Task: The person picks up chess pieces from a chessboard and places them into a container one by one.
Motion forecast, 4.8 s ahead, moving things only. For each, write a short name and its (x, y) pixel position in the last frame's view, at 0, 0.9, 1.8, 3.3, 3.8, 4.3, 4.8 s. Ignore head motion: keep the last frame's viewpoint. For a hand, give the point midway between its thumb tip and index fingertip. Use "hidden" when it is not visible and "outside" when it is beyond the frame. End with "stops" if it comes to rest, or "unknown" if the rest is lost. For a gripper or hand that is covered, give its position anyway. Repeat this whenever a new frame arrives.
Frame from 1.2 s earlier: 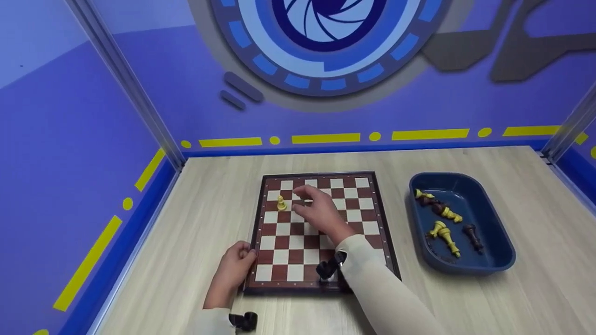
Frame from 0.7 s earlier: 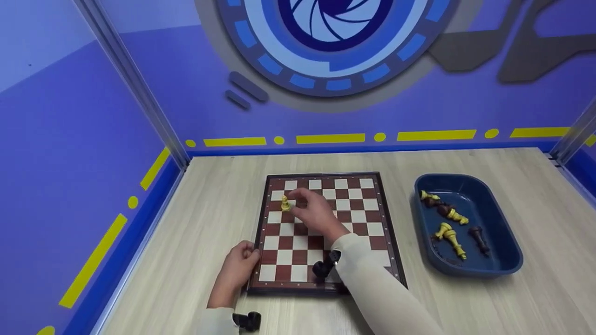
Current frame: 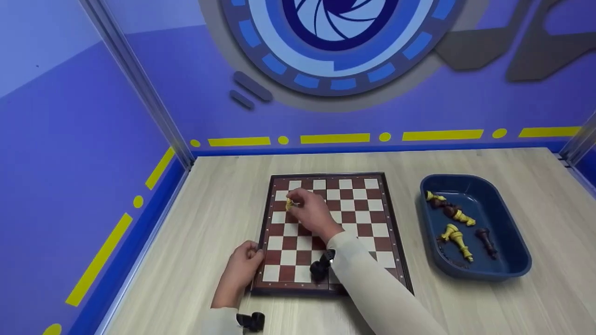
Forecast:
yellow chess pawn: (289, 205) (290, 204) (305, 208) (336, 217) (348, 216) (362, 210) (377, 202)
right hand: (291, 205) (292, 202) (307, 205) (338, 214) (351, 213) (365, 207) (383, 200)

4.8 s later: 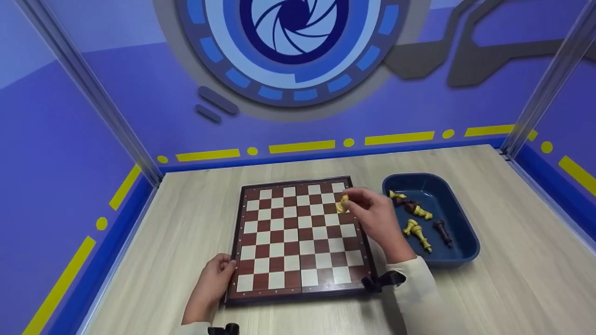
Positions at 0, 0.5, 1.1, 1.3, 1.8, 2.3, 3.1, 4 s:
yellow chess pawn: (342, 204) (360, 195) (382, 189) (387, 190) (395, 193) (398, 198) (409, 218) (409, 218)
right hand: (346, 201) (365, 192) (387, 186) (392, 185) (399, 188) (402, 194) stops

